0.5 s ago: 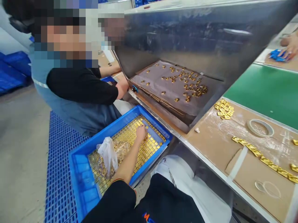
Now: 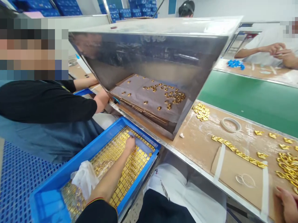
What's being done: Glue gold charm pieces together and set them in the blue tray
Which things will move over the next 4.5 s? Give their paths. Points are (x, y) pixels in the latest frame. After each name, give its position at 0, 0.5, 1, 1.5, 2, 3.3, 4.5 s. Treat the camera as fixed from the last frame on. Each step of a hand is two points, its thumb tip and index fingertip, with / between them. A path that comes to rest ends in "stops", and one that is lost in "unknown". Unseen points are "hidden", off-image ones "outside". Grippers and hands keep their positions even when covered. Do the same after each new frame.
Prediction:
square gold charm: hidden (134, 141) (220, 176) (225, 174) (229, 172) (234, 180) (237, 182)
thin glue applicator stick: hidden hidden hidden (254, 181) (252, 180) (259, 183) (253, 189)
left hand: (138, 142)/(136, 138) (135, 143)/(137, 142) (221, 179)/(222, 177) (233, 169)/(233, 175) (234, 177)/(232, 173) (236, 184)/(239, 182) (242, 187)/(243, 185)

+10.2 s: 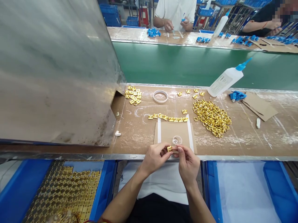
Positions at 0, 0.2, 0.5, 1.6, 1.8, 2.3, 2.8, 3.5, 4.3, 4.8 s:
thin glue applicator stick: (176, 149) (176, 149) (176, 148) (182, 142) (180, 140) (181, 139) (181, 146) (176, 150) stops
right hand: (179, 147)/(175, 147) (180, 147)/(175, 146) (179, 147)/(174, 147) (187, 143)/(182, 142) (183, 140)/(178, 140) (186, 139)/(181, 140) (188, 147)/(184, 146) (179, 150)/(174, 149) stops

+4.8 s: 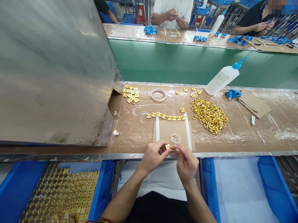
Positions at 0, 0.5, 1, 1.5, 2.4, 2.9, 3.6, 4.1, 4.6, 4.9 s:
thin glue applicator stick: (174, 147) (173, 147) (174, 147) (177, 137) (183, 140) (173, 144) stops
right hand: (179, 148)/(172, 147) (177, 148)/(170, 148) (180, 146)/(173, 146) (181, 137)/(176, 138) (192, 138)/(186, 139) (177, 143)/(173, 143) stops

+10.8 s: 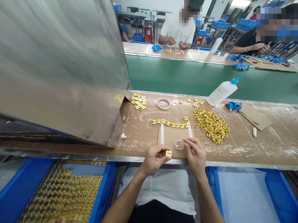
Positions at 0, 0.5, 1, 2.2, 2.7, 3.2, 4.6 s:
square gold charm: (169, 154) (156, 169) (93, 202) hidden (75, 217) (136, 174) (148, 153)
small gold charm insert: hidden hidden hidden hidden hidden (148, 181) (159, 153)
left hand: (171, 157)/(171, 152) (159, 179)/(160, 164) (84, 222)/(102, 191) unknown
right hand: (185, 143)/(183, 139) (160, 172)/(159, 180) (89, 209)/(106, 207) (1, 152)/(9, 143) unknown

